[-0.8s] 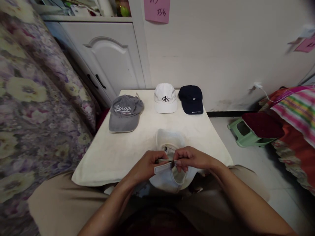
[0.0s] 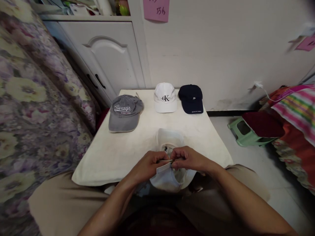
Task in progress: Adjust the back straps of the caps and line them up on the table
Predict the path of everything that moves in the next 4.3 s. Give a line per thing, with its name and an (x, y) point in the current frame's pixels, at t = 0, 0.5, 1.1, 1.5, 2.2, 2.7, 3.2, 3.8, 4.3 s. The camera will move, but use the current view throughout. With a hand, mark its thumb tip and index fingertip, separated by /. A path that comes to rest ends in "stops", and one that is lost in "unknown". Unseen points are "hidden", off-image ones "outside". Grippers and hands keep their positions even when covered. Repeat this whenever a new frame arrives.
light blue baseball cap: (172, 165) (171, 167) (172, 166) (171, 163) (172, 162) (175, 161) (180, 165) stops
left hand: (171, 162)/(168, 169) (166, 152)/(168, 167) (171, 169)/(171, 166) (165, 163)/(163, 161) (169, 163)/(167, 156) (170, 160)/(172, 152) (178, 167)/(181, 154) (175, 165)/(177, 153) (170, 163)/(173, 163)
right hand: (171, 168)/(172, 164) (172, 167)/(174, 164) (174, 163)/(177, 163) (183, 166)/(181, 165) (184, 160)/(182, 161) (195, 165)/(187, 162) (182, 163)/(181, 159) (180, 165)/(179, 157) (179, 164)/(178, 158)

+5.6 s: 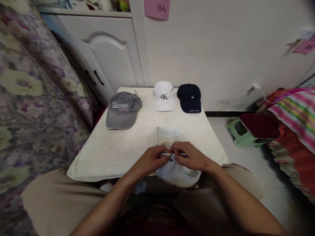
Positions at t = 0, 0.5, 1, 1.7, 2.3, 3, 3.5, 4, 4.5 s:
left hand: (170, 158)/(170, 159) (171, 155)/(172, 159) (171, 158)/(173, 153) (170, 158)/(174, 151) (168, 151)/(167, 143) (172, 153)/(172, 145) (172, 154)/(175, 146) (173, 155)/(176, 149) (173, 156)/(177, 150)
right hand: (178, 158)/(182, 158) (178, 158)/(181, 158) (176, 156)/(181, 155) (174, 156)/(175, 149) (173, 150)/(174, 149) (176, 146)/(175, 146) (178, 148)/(184, 151) (181, 151)/(186, 151) (177, 152)/(182, 154)

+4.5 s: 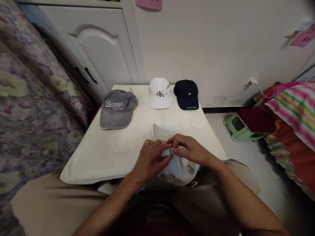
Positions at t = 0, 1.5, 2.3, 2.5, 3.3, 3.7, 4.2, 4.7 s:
light blue baseball cap: (176, 161) (175, 162) (173, 162) (173, 162) (171, 162) (172, 162) (171, 162) (170, 162)
left hand: (169, 155)/(173, 150) (170, 158)/(171, 153) (165, 158)/(164, 154) (165, 159)/(165, 156) (164, 159)/(165, 160) (166, 155)/(160, 162) (165, 156)/(163, 162) (169, 159)/(169, 161)
right hand: (174, 152)/(178, 153) (173, 155)/(174, 153) (176, 157)/(175, 156) (174, 158)/(175, 157) (169, 161)/(173, 158) (169, 159)/(173, 157) (170, 159)/(169, 153) (173, 162)/(175, 159)

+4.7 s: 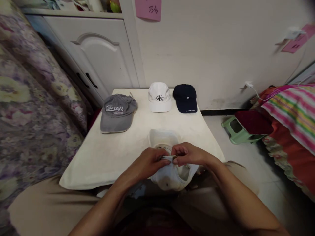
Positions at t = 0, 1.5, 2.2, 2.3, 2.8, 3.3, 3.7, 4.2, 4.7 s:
light blue baseball cap: (170, 165) (168, 161) (167, 160) (168, 160) (166, 159) (165, 162) (167, 169) (166, 150) (164, 147)
left hand: (169, 161)/(170, 163) (166, 161)/(164, 164) (162, 163)/(159, 164) (162, 162)/(160, 164) (157, 161)/(155, 163) (148, 168)/(146, 168) (140, 153)/(143, 155) (147, 124)/(155, 121) (146, 126)/(153, 123)
right hand: (173, 164)/(176, 161) (178, 161)/(176, 160) (182, 162)/(179, 158) (182, 161)/(178, 157) (184, 159)/(178, 153) (186, 166)/(183, 161) (200, 159)/(194, 156) (185, 129)/(182, 127) (185, 127)/(178, 128)

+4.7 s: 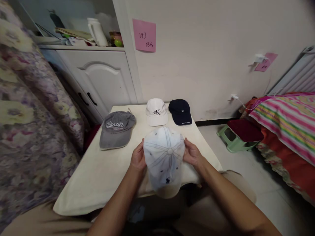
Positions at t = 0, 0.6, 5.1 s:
light blue baseball cap: (164, 160) (164, 167) (148, 174)
left hand: (147, 141)/(153, 138) (143, 147)/(147, 146) unknown
right hand: (182, 139)/(176, 140) (184, 138)/(175, 138) (176, 177)/(165, 168)

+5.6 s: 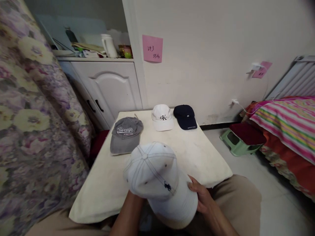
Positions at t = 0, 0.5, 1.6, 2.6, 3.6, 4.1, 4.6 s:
light blue baseball cap: (160, 182) (166, 178) (195, 152) (204, 147) stops
right hand: (189, 188)/(178, 176) (189, 189)/(183, 178) (213, 166)/(207, 156) (225, 159)/(224, 156) (227, 162)/(224, 160) (227, 168)/(230, 167) (226, 167)/(229, 169)

